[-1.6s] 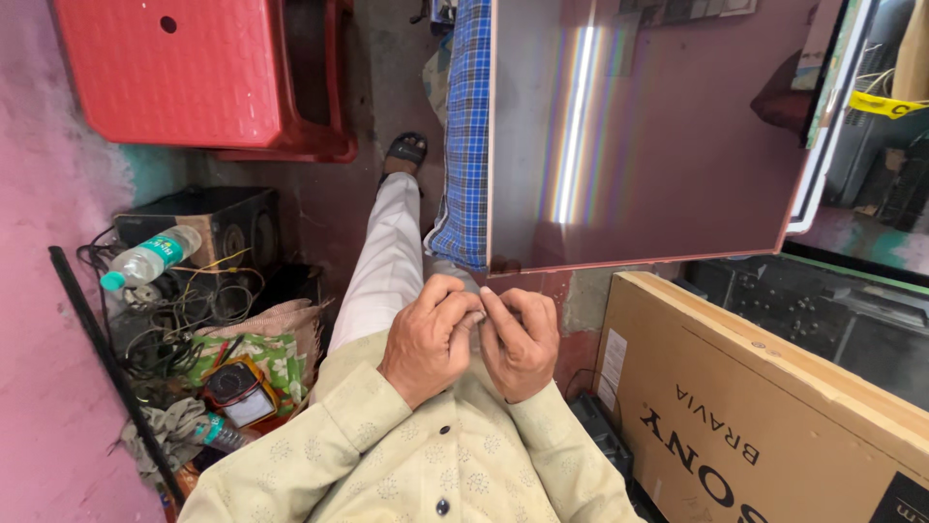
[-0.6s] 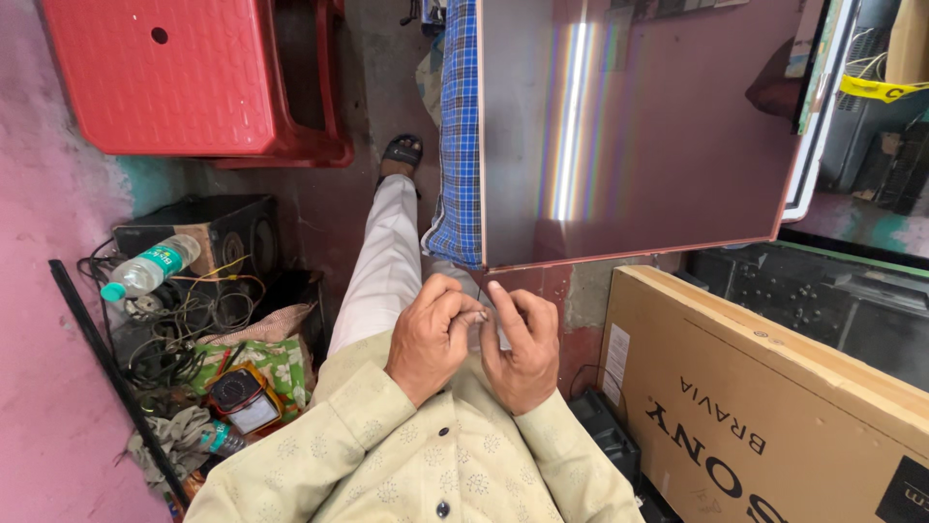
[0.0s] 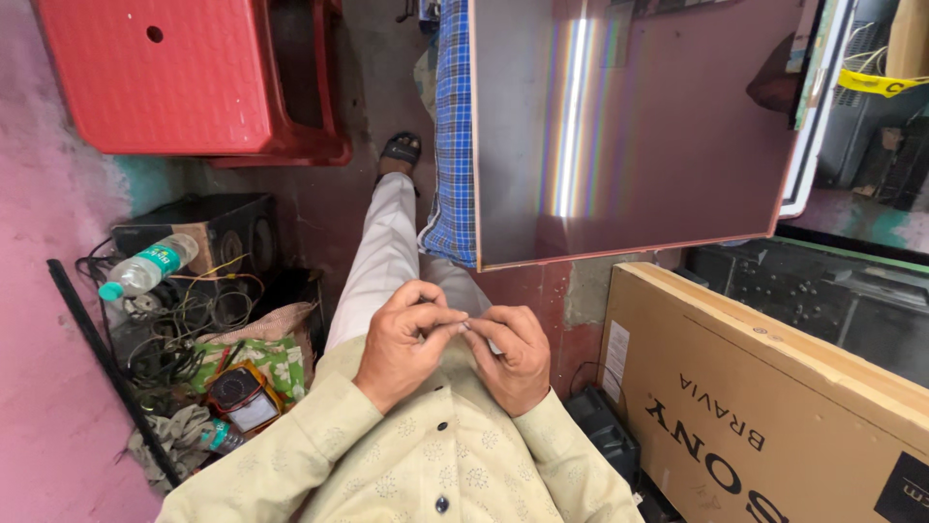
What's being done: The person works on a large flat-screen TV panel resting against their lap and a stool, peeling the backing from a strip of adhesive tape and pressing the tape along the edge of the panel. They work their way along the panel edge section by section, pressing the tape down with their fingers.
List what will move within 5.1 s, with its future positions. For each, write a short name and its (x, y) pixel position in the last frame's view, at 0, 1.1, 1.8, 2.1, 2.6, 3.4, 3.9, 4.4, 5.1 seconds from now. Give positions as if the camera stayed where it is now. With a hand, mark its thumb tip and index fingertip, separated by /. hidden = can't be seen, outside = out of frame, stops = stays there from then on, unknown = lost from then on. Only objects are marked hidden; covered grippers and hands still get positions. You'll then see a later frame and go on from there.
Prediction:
thin strip of adhesive tape: (464, 324) hidden (535, 297) (583, 320) (560, 351) (508, 301) (475, 268) stops
left hand: (458, 325)/(462, 316) (464, 299)/(463, 285) (475, 257)/(488, 253) (469, 271)/(476, 268) (538, 362)/(567, 330) (418, 265)/(400, 234) (473, 240)/(489, 248) stops
right hand: (469, 331)/(471, 319) (563, 319)/(564, 342) (604, 317)/(598, 297) (607, 320)/(603, 306) (570, 359)/(571, 339) (500, 299)/(510, 299) (486, 271)/(492, 269) (481, 274)/(489, 262) (481, 282)/(491, 267)

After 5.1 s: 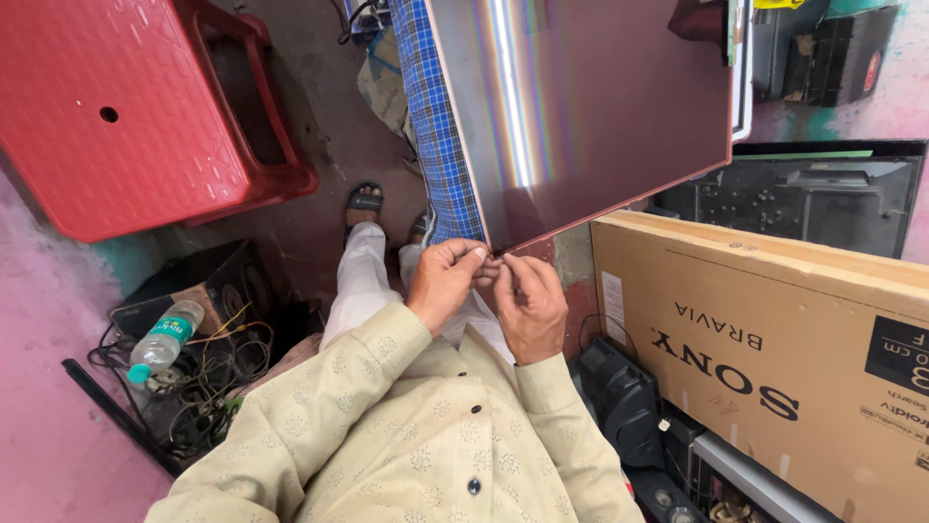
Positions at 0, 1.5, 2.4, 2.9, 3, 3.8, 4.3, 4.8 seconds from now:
thin strip of adhesive tape: (496, 257) (537, 251) (514, 251) (509, 251) (507, 251) (529, 248) (545, 246) (548, 243)
left hand: (492, 233)/(506, 239) (519, 258)/(523, 256) (479, 236)/(479, 235) (499, 237)/(506, 241) (498, 238)/(505, 242) (509, 257)/(514, 243) (528, 249)/(536, 247) (536, 239)/(549, 234)
right hand: (502, 268)/(508, 253) (539, 265)/(543, 258) (517, 255)/(526, 247) (511, 262)/(519, 249) (510, 260)/(519, 249) (530, 256)/(536, 259) (541, 266)/(547, 248) (549, 252)/(549, 253)

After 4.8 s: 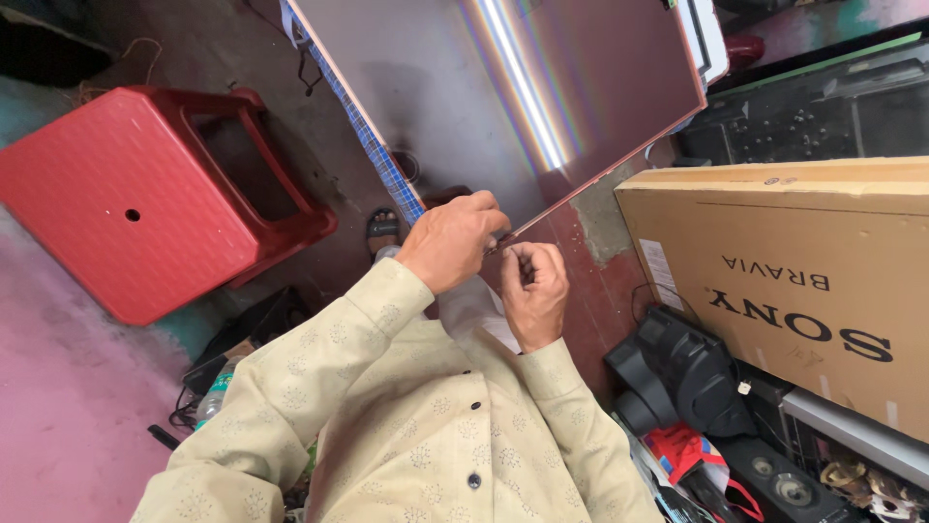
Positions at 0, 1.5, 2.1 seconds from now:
thin strip of adhesive tape: (504, 245) (526, 236) (530, 230)
left hand: (489, 245)/(500, 237) (514, 235)/(519, 233) (503, 230)/(518, 226)
right hand: (508, 253)/(509, 254) (527, 254)/(531, 240) (542, 235)/(543, 238)

